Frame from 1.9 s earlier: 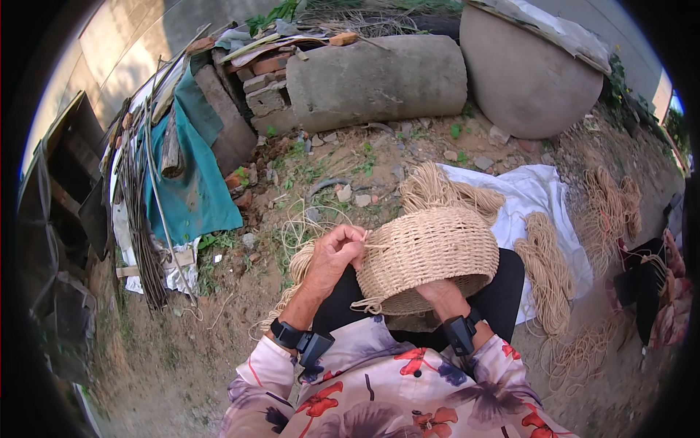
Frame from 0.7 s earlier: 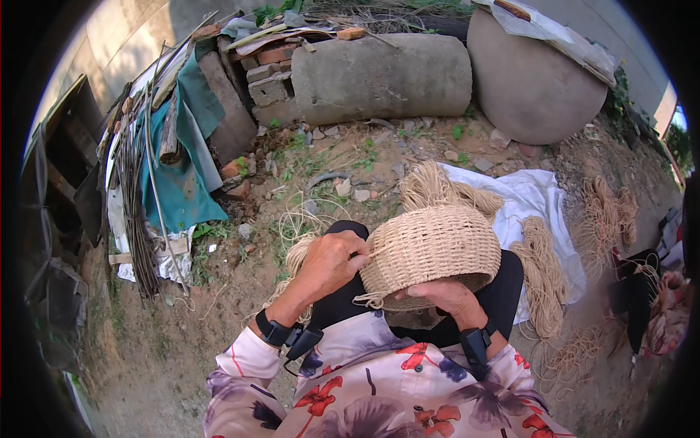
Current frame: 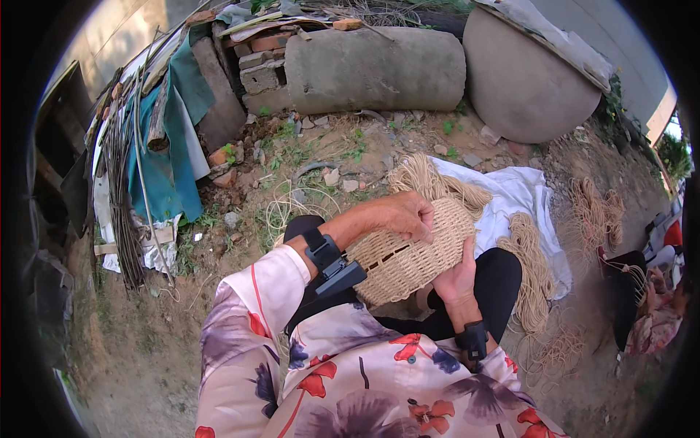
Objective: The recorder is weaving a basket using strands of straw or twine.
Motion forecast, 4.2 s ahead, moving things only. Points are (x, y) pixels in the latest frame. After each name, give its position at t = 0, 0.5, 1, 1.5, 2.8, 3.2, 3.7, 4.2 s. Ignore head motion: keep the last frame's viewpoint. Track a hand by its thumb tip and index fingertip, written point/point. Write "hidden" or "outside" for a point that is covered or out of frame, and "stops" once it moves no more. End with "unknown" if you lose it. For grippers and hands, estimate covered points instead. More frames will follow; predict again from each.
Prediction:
woven straw basket: (413, 254) (423, 263) (454, 222) (443, 237) (387, 246) (378, 244) (376, 259) (378, 251)
single strand of straw twine: hidden hidden hidden hidden (488, 254) (488, 254) (488, 254) (464, 244)
left hand: (428, 241)/(421, 234) (444, 242)/(436, 238) (390, 229)/(383, 232) (376, 242)/(369, 246) (447, 210)/(442, 207) (432, 211)/(426, 206) (426, 220)/(414, 216) (421, 216)/(411, 213)

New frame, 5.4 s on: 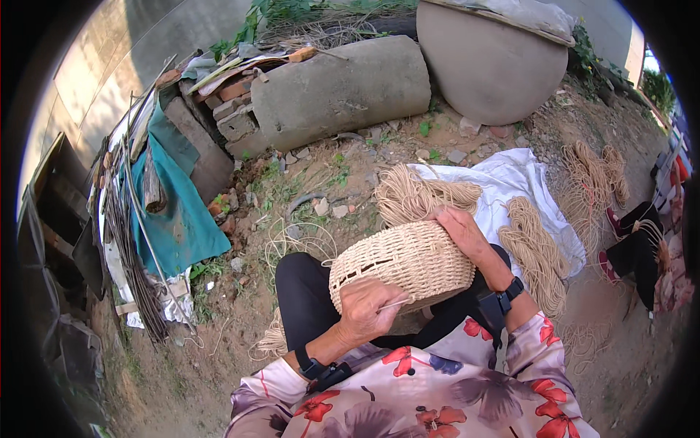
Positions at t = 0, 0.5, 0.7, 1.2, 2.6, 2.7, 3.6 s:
woven straw basket: (401, 266) (412, 272) (410, 265) (399, 267) (415, 263) (414, 263) (404, 267)
single strand of straw twine: (435, 175) (471, 213) (460, 195) (393, 207) (286, 269) (303, 271) (320, 267)
left hand: (401, 299)/(399, 297) (411, 318)/(415, 311) (402, 281)/(397, 248) (184, 215)/(192, 221) (287, 271)/(287, 268) (307, 275)/(307, 273) (326, 267)/(324, 265)
right hand: (438, 211)/(433, 222) (461, 229)/(453, 237) (454, 217)/(456, 223) (549, 199)/(553, 207) (395, 292)/(395, 281) (396, 294)/(395, 278) (403, 305)/(396, 285)

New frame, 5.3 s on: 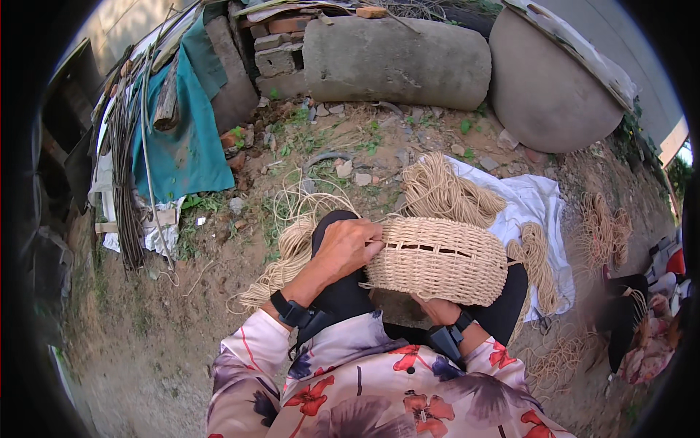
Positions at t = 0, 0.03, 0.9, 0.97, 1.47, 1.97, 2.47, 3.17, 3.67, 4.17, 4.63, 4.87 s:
woven straw basket: (437, 261) (437, 261) (437, 260) (437, 260) (441, 261) (441, 261) (440, 260) (439, 259) (451, 262) stops
single strand of straw twine: (384, 242) (384, 242) (389, 245) (390, 245) (392, 242) (398, 243) (401, 241) (407, 239) (415, 243) stops
left hand: (378, 244)/(374, 242) (378, 245)/(374, 242) (383, 248)/(383, 243) (382, 248)/(383, 244) (390, 242)/(391, 243) (391, 248)/(390, 239) (394, 243)/(393, 238) (397, 241)/(400, 234) (409, 243)/(409, 238) (412, 246)/(411, 241) (409, 245)/(406, 240) (407, 246)/(404, 241)
right hand: (418, 292)/(408, 274) (418, 292)/(408, 273) (410, 266)/(402, 254) (410, 266)/(402, 254) (446, 254)/(420, 245) (442, 255)/(417, 244) (421, 281)/(415, 267) (412, 295)/(403, 277) unknown

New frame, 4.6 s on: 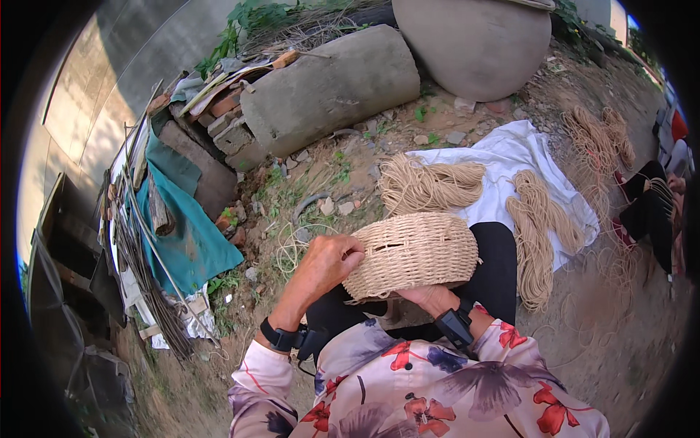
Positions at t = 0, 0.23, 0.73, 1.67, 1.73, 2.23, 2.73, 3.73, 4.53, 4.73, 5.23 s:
single strand of straw twine: (364, 251) (364, 251) (365, 238) (431, 176) (410, 194) (368, 246) (375, 245) (351, 267) (359, 262) stops
left hand: (359, 256)/(357, 252) (360, 257)/(356, 254) (361, 246)/(362, 242) (422, 190)/(417, 192) (401, 200)/(396, 201) (364, 248)/(359, 244) (369, 245)/(363, 243) (350, 270)/(348, 267) (354, 267)/(352, 263) (354, 268)/(354, 262) (355, 261)/(355, 257)

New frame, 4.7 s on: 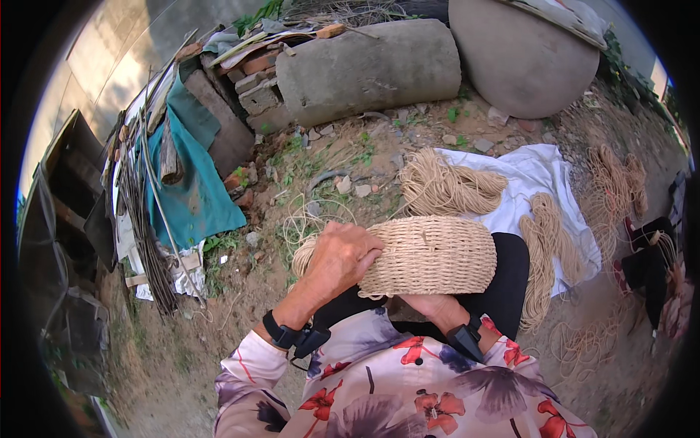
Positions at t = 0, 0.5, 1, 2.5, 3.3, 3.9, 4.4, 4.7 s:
single strand of straw twine: (383, 249) (385, 250) (403, 250) (407, 241) (398, 244) (401, 242) (397, 243) (391, 239)
left hand: (376, 253)/(377, 247) (379, 247)/(380, 243) (393, 254)/(392, 249) (386, 264)/(394, 251) (390, 250)/(393, 245) (393, 249)/(392, 242) (389, 248)/(386, 243) (389, 242)/(383, 240)
right hand: (414, 261)/(398, 251) (425, 249)/(398, 245) (438, 249)/(406, 241) (427, 254)/(403, 246) (437, 245)/(412, 237) (438, 245)/(408, 237) (431, 243)/(407, 235) (405, 284)/(388, 292)

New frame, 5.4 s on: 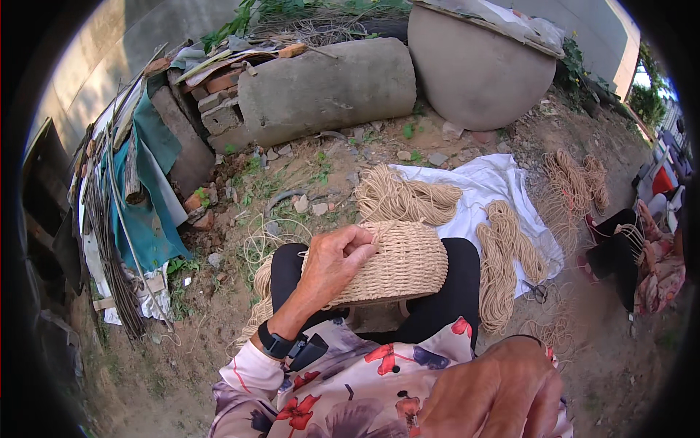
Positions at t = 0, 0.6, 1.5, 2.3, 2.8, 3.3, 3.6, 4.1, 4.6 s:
left hand: (370, 247)/(367, 242) (370, 247)/(367, 246) (371, 249)/(367, 250) (368, 238)/(371, 241) (362, 235)/(365, 240) stops
right hand: outside (383, 227)/(386, 242) (381, 243)/(382, 243) (376, 245)/(365, 228) (377, 240)/(393, 241) (386, 238)/(383, 232) (381, 245)/(375, 240) stops

